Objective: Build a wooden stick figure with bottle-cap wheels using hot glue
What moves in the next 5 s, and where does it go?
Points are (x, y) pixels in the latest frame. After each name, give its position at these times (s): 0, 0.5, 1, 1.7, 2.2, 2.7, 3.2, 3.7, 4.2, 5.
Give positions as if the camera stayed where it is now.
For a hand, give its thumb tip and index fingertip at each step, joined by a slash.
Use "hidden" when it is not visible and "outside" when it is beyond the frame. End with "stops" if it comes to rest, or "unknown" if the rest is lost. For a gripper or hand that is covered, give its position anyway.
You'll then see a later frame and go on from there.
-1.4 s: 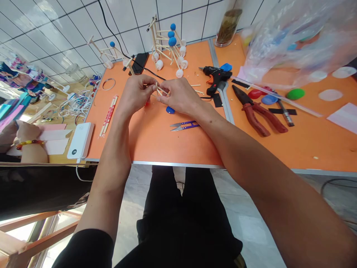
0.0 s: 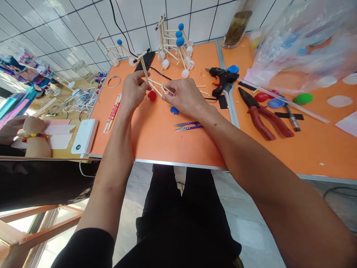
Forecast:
wooden stick tricycle with red and blue bottle-cap wheels: (156, 88) (165, 83) (168, 80) stops
left hand: (155, 77)/(150, 80) (158, 80)/(161, 77) (166, 73)/(166, 75) (164, 75)/(162, 73) (164, 69)/(163, 74) (165, 84)/(164, 85) (168, 88)/(165, 81) (171, 82)/(165, 82) (170, 74)/(163, 83) (170, 75)/(165, 81)
right hand: (163, 97)/(170, 99) (168, 92)/(175, 94) (171, 92)/(178, 92) (169, 93)/(171, 94) (164, 92)/(166, 93) (157, 88)/(166, 93) (153, 88)/(164, 92) (163, 88)/(164, 95) (159, 89)/(168, 94) (161, 84)/(168, 94)

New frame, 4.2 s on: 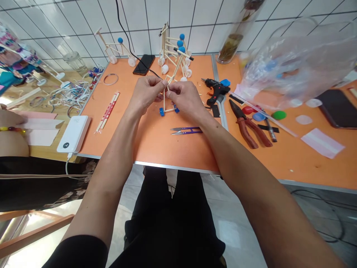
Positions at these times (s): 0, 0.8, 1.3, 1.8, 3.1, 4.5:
left hand: (171, 80)/(164, 87) (171, 81)/(166, 86) (168, 84)/(169, 82) (171, 84)/(167, 86) stops
right hand: (159, 92)/(167, 98) (161, 88)/(168, 98) (163, 91)/(168, 91) (162, 91)/(170, 92) (170, 87)/(176, 88) (166, 99)/(173, 96)

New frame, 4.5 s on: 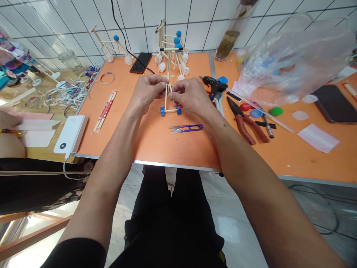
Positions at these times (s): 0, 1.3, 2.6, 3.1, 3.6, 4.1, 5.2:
wooden stick tricycle with red and blue bottle-cap wheels: (168, 86) (169, 87) (173, 88) (173, 86) (168, 84) (155, 89) (156, 89)
left hand: (171, 82)/(166, 84) (172, 88)/(168, 84) (172, 84)/(170, 84) (168, 72)/(169, 67) (165, 74)/(164, 73) (153, 76)/(145, 77) (150, 78)/(145, 78)
right hand: (163, 97)/(170, 94) (162, 95)/(167, 96) (171, 95)/(172, 95) (172, 96)/(172, 96) (173, 96)/(172, 99) (165, 98)/(168, 100) (165, 97)/(172, 97)

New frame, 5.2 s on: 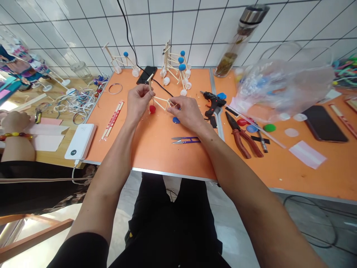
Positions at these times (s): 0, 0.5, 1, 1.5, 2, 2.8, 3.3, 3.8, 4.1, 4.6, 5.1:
left hand: (157, 93)/(152, 93) (154, 95)/(152, 94) (156, 95)/(153, 94) (155, 96)/(153, 94) (156, 95)/(153, 94) (154, 94)/(153, 93) (157, 95)/(154, 93) (161, 92)/(153, 92) (160, 92)/(152, 91) (153, 86)/(145, 87) (156, 84)/(151, 91)

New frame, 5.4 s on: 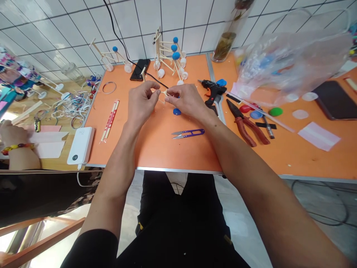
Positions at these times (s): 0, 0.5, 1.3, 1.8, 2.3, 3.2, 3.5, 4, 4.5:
black hot glue gun: (214, 88) (214, 88) (214, 88) (214, 88) (214, 88) (214, 86) (215, 86) (214, 85) (221, 77)
left hand: (163, 88)/(159, 92) (169, 92)/(166, 93) (171, 87)/(164, 95) (168, 89)/(163, 95) (162, 94)/(163, 94) (164, 91)/(160, 92) (169, 86)/(158, 93) (160, 91)/(160, 92) (164, 93)/(159, 93)
right hand: (164, 99)/(171, 102) (161, 97)/(169, 103) (159, 99)/(166, 102) (181, 85)/(178, 83) (217, 86)/(214, 82) (211, 93)/(216, 81) (211, 100)/(220, 80) (216, 97)/(221, 81) (218, 89)/(225, 75)

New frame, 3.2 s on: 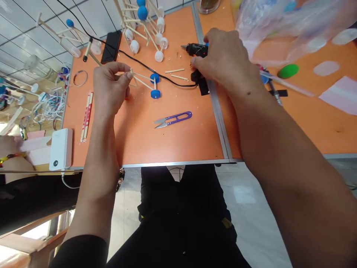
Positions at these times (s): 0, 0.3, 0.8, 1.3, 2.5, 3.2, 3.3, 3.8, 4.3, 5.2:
black hot glue gun: (200, 51) (202, 52) (203, 50) (209, 29) (183, 13) (173, 37) (172, 37) (162, 50) (158, 50) (156, 49)
left hand: (136, 71)/(132, 74) (138, 62)/(129, 75) (131, 73)/(130, 74) (135, 74)/(131, 76) (135, 75)/(131, 78) (136, 73)/(131, 78) (136, 73)/(132, 78) stops
right hand: (196, 63)/(202, 45) (198, 73)/(208, 41) (205, 67)/(209, 43) (204, 54)/(212, 31) (168, 39)/(175, 50) (162, 58)/(164, 59) (161, 60)/(163, 62) (154, 68)/(155, 69) (149, 70)/(153, 70) (147, 69)/(151, 69)

